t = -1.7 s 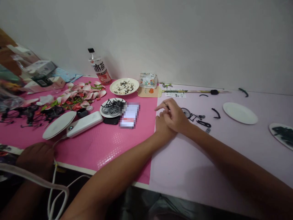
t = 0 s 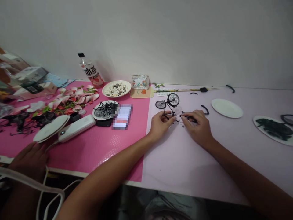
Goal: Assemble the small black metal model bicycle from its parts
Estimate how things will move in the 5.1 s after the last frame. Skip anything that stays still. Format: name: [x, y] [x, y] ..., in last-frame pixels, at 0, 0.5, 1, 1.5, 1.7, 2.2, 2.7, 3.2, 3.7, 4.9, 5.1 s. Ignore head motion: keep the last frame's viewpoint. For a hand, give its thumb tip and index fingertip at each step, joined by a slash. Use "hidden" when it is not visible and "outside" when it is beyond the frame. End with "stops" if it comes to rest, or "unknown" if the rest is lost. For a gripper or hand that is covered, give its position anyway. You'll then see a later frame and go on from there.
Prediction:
small thin screwdriver: [189, 118] [188, 117] [189, 116] [187, 116] [188, 117] [187, 118] [186, 119] [183, 119] [184, 121] [180, 122] [180, 122]
left hand: [177, 118]/[172, 112] [178, 120]/[174, 115] [176, 118]/[175, 115] [176, 117]/[175, 116] [175, 116]/[175, 117] [174, 116]/[174, 117] [173, 116]/[174, 117] [172, 114]/[174, 117] [174, 116]/[176, 116] stops
right hand: [183, 118]/[181, 117] [183, 118]/[182, 117] [184, 117]/[182, 117] [183, 117]/[181, 116] [183, 117]/[182, 117] [183, 119]/[180, 118] [183, 119]/[180, 118] [180, 119]/[176, 118] [182, 120]/[180, 125] [181, 122]/[179, 127] [181, 121]/[179, 128]

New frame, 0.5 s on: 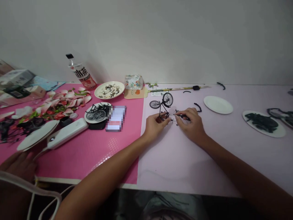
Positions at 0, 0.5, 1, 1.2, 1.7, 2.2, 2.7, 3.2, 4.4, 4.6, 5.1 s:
small thin screwdriver: [181, 116] [182, 115] [181, 115] [181, 116] [181, 117] [180, 117] [177, 118] [178, 120] [174, 121] [174, 121] [181, 118]
left hand: [172, 119]/[168, 114] [170, 117]/[169, 114] [170, 116]/[169, 115] [168, 115]/[169, 116] [168, 115]/[168, 116] [167, 115]/[168, 116] [166, 114]/[168, 116] [167, 116]/[170, 115] stops
right hand: [177, 117]/[175, 116] [177, 116]/[176, 115] [177, 116]/[175, 115] [177, 116]/[175, 115] [177, 117]/[174, 117] [176, 118]/[173, 117] [174, 118]/[170, 117] [175, 119]/[174, 124] [175, 121]/[174, 126] [175, 120]/[174, 127] [178, 117]/[175, 122]

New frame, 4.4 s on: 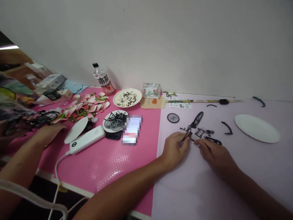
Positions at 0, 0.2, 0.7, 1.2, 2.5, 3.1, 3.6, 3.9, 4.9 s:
black model bicycle frame with front wheel: [191, 128] [192, 128] [190, 125] [190, 127] [192, 128] [194, 129] [194, 130] [189, 126] [182, 123]
small thin screwdriver: [197, 142] [197, 141] [206, 141] [206, 141] [205, 139] [205, 140] [205, 140] [213, 137] [217, 131]
left hand: [190, 138]/[194, 134] [190, 138]/[194, 135] [189, 136]/[192, 133] [195, 139]/[192, 136] [201, 141]/[194, 136] [200, 141]/[194, 136] [206, 146]/[199, 138] [200, 137]/[193, 136] [190, 130]/[186, 131]
right hand: [199, 142]/[196, 147] [199, 141]/[196, 148] [203, 139]/[198, 142] [200, 138]/[197, 142] [199, 138]/[197, 140] [197, 138]/[195, 138] [197, 139]/[195, 140] [203, 137]/[207, 135] [205, 132]/[218, 136]

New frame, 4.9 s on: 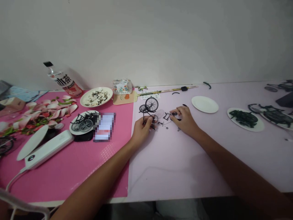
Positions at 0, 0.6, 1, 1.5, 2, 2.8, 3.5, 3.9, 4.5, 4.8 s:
black model bicycle frame with front wheel: [149, 112] [149, 112] [150, 112] [150, 111] [146, 111] [148, 112] [149, 111] [149, 111] [153, 107] [152, 108]
small thin screwdriver: [178, 113] [179, 111] [180, 110] [182, 109] [192, 105] [183, 107] [183, 107] [187, 106] [181, 110] [183, 109]
left hand: [154, 115]/[154, 118] [156, 116]/[154, 119] [156, 116]/[154, 119] [156, 116]/[154, 118] [153, 114]/[151, 117] [154, 115]/[152, 118] [155, 116]/[152, 118] [154, 115]/[152, 117] [159, 111]/[158, 113] [157, 112]/[157, 114]
right hand: [171, 116]/[179, 117] [173, 114]/[180, 116] [174, 114]/[181, 115] [176, 111]/[183, 114] [183, 108]/[191, 109] [176, 113]/[183, 112] [177, 113]/[183, 112] [181, 110]/[187, 112] [173, 115]/[181, 115] [176, 111]/[184, 114]

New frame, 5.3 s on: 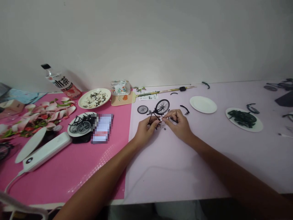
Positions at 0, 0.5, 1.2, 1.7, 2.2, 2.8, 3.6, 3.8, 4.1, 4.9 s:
black model bicycle frame with front wheel: [157, 112] [152, 111] [150, 110] [148, 110] [145, 108] stops
small thin screwdriver: [174, 119] [182, 110] [188, 108] [192, 108] [189, 108] [185, 110] [183, 111] [178, 113] [174, 119] [184, 111]
left hand: [159, 120]/[160, 118] [156, 118]/[157, 119] [154, 116]/[155, 118] [153, 115]/[153, 117] [149, 114]/[150, 114] [150, 114]/[150, 113] [151, 116]/[152, 116] [151, 115]/[152, 116] stops
right hand: [164, 118]/[169, 120] [175, 111]/[183, 114] [177, 109]/[187, 113] [183, 113]/[191, 112] [180, 111]/[188, 112] [176, 112]/[184, 114] [175, 113]/[180, 116] [171, 116]/[176, 118] [166, 122]/[172, 120] [173, 112]/[180, 114]

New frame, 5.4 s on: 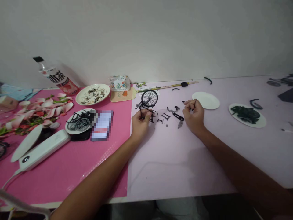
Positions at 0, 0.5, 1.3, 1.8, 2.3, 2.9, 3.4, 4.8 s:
black model bicycle frame with front wheel: [147, 106] [143, 104] [146, 105] [154, 108] [160, 113] [158, 110] [144, 114] [138, 117]
small thin screwdriver: [191, 108] [171, 113] [171, 116] [186, 106] [184, 105] [183, 111] [194, 100] [181, 110]
left hand: [152, 112]/[151, 114] [148, 110]/[147, 112] [150, 110]/[150, 113] [156, 114]/[155, 113] [158, 115]/[151, 106] [157, 112]/[153, 107] [145, 107]/[139, 106] [166, 121]/[160, 113]
right hand: [184, 109]/[193, 110] [164, 120]/[169, 119] [166, 115]/[163, 117] [175, 109]/[182, 110] [170, 112]/[182, 109] [168, 113]/[180, 112] [182, 101]/[190, 104] [169, 111]/[180, 112]

